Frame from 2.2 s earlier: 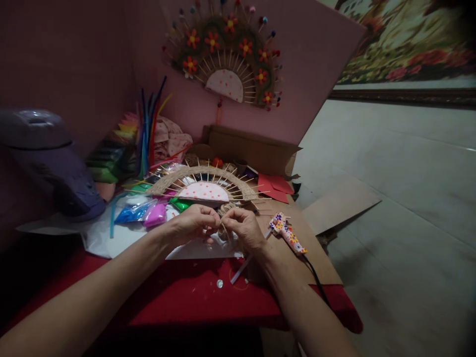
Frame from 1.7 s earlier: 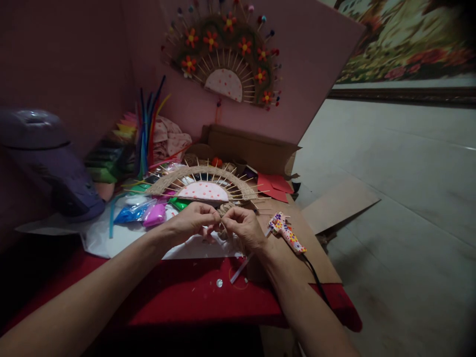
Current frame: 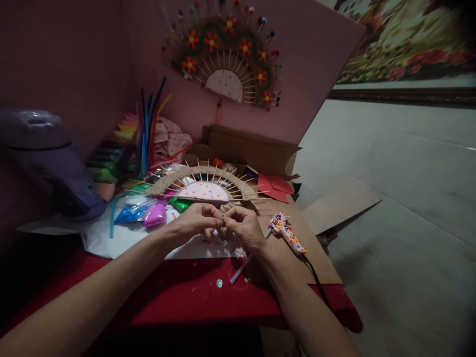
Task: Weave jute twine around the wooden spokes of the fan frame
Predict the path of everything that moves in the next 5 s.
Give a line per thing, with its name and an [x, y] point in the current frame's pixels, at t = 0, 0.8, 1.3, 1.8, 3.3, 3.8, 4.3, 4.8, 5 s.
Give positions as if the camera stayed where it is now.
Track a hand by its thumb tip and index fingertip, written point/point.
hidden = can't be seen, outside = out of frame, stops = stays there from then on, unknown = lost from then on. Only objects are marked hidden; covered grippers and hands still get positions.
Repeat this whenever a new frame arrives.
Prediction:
wooden-spoke fan frame with jute weave and pink center: [203, 184] [203, 184] [203, 184] [204, 183] [195, 158] [202, 165] stops
strand of jute twine: [223, 220] [222, 217] [223, 215] [237, 211] [314, 193] [302, 215] [286, 220] stops
left hand: [227, 223]/[221, 223] [225, 214]/[221, 222] [222, 214]/[220, 219] [202, 200]/[202, 202] [191, 180]/[192, 175] [189, 180]/[191, 170] stops
right hand: [222, 219]/[226, 223] [221, 217]/[225, 222] [225, 213]/[227, 219] [235, 204]/[236, 209] [323, 185]/[320, 188] [306, 209]/[304, 213] [286, 217]/[285, 217] [285, 217]/[284, 213] [286, 217]/[284, 211]

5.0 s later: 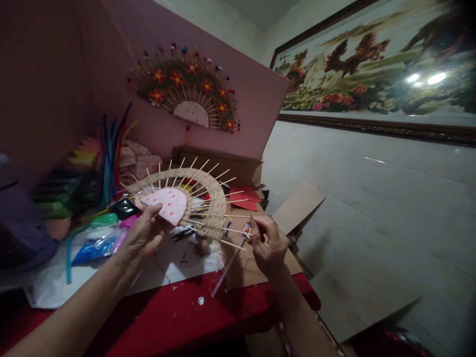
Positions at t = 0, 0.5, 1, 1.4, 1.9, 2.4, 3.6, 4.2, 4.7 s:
left hand: [163, 206]/[164, 195] [164, 206]/[166, 196] [167, 209]/[170, 200] [169, 210]/[170, 199] stops

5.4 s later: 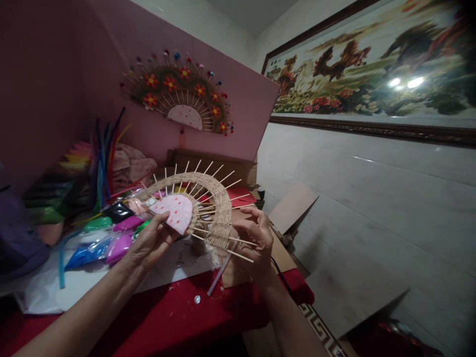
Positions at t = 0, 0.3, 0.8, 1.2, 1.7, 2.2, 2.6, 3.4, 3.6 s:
strand of jute twine: [235, 228] [237, 227] [235, 231] [236, 236] [231, 241] [215, 253] [200, 262] stops
left hand: [170, 213]/[172, 202] [168, 213]/[172, 201] [171, 214]/[175, 202] [173, 214]/[177, 203] [174, 216]/[181, 204] [171, 216]/[182, 208] [169, 214]/[181, 208] [162, 212]/[172, 207] [160, 211]/[172, 205]
right hand: [234, 235]/[234, 227] [239, 228]/[246, 217] [236, 231]/[234, 227] [234, 229]/[237, 228] [230, 227]/[230, 225] [216, 240]/[213, 229] [202, 254]/[202, 242] [251, 240]/[252, 233] [252, 238]/[254, 227]

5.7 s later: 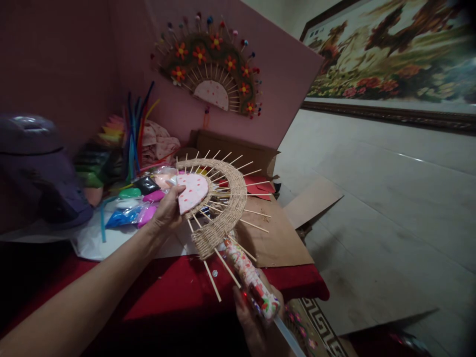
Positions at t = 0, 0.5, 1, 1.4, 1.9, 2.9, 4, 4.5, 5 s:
floral-patterned hot glue gun: hidden hidden [249, 284] [248, 284] [248, 285] [247, 286] [283, 239] [292, 227] [265, 218]

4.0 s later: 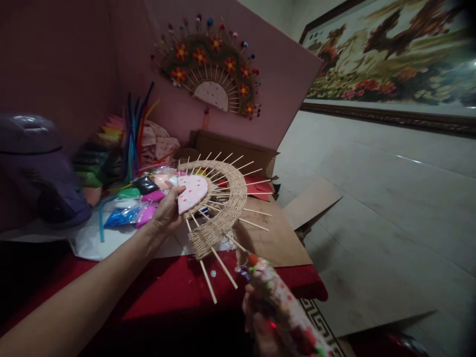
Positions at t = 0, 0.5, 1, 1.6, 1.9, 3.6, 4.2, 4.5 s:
floral-patterned hot glue gun: [281, 240] [291, 227] [264, 218] [266, 224] stops
strand of jute twine: [231, 241] [231, 241] [231, 241] [231, 241] [227, 249] [227, 230] [215, 221] [212, 221]
left hand: [188, 189]/[197, 183] [183, 186]/[194, 179] [186, 188]/[197, 181] [187, 189]/[197, 182] [188, 189]/[197, 183] [195, 193]/[202, 195] [196, 195]/[205, 189] [196, 195]/[204, 189]

